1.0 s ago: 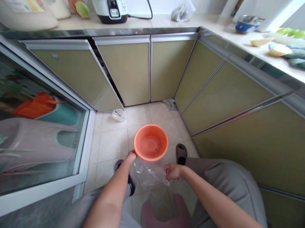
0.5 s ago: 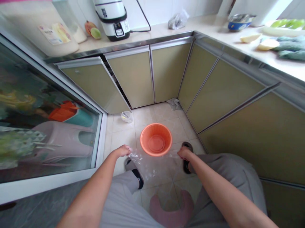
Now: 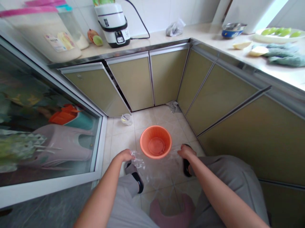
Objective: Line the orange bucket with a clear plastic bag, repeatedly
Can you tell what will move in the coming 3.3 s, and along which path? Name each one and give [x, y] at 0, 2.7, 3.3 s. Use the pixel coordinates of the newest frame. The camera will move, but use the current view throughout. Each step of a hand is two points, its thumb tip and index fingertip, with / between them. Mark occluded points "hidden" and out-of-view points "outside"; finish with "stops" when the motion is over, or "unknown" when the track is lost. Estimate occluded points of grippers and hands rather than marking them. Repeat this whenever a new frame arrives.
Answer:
clear plastic bag: [156, 170] [148, 137] [153, 152]
left hand: [134, 157]/[132, 156] [152, 169]/[150, 170] [127, 141]/[128, 136]
right hand: [179, 151]/[181, 150] [172, 159]/[172, 158] [189, 133]/[186, 133]

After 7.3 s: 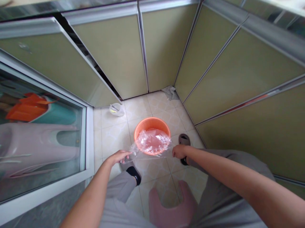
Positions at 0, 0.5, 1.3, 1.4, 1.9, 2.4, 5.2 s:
left hand: [134, 152]/[128, 158] [129, 133]/[128, 140] [136, 135]/[135, 135] [135, 133]/[135, 134] [136, 127]/[137, 131] [141, 128]/[141, 130] [139, 143]/[138, 141]
right hand: [178, 157]/[175, 159] [169, 136]/[166, 136] [171, 130]/[169, 130] [171, 128]/[169, 129] [165, 121]/[166, 123] [159, 125]/[160, 128] unknown

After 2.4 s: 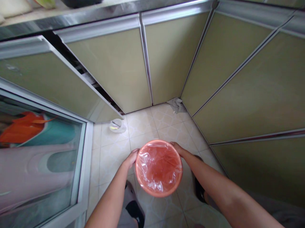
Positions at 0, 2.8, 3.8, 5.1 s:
left hand: [144, 152]/[144, 153] [142, 172]/[141, 168] outside [134, 175]/[133, 171]

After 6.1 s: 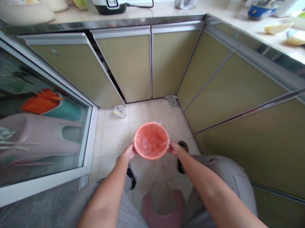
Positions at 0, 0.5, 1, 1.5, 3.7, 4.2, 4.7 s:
clear plastic bag: [152, 141] [151, 142] [151, 142] outside [155, 176] [154, 179] [154, 180]
left hand: [136, 145]/[135, 145] [131, 143]/[130, 143] [128, 121]/[128, 121] [93, 210]/[109, 186] [129, 159]/[128, 153] unknown
right hand: [167, 143]/[167, 143] [172, 142]/[173, 143] [168, 118]/[168, 119] [252, 218]/[247, 220] [179, 157]/[182, 155] [178, 153]/[181, 153] [175, 155]/[178, 156]

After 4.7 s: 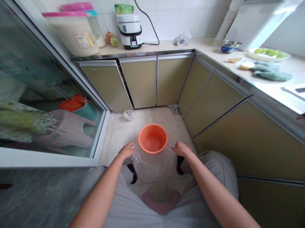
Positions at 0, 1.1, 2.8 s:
clear plastic bag: [153, 165] [153, 164] [149, 134]
left hand: [137, 149]/[135, 147] [130, 104]/[134, 117] [149, 164]/[144, 163]
right hand: [172, 148]/[175, 150] [172, 105]/[169, 118] unknown

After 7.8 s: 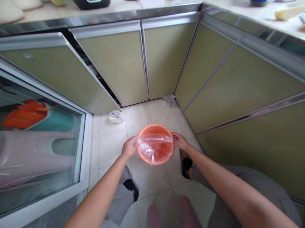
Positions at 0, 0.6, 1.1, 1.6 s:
clear plastic bag: [154, 148] [153, 160] stops
orange bucket: [155, 144] [154, 157] [153, 158] [151, 160]
left hand: [135, 144]/[139, 135] [133, 148]/[134, 149] [135, 146]/[135, 146] [138, 144]/[139, 147]
right hand: [171, 139]/[168, 133] [171, 147]/[168, 143] [168, 139]/[169, 142] [161, 143]/[163, 147]

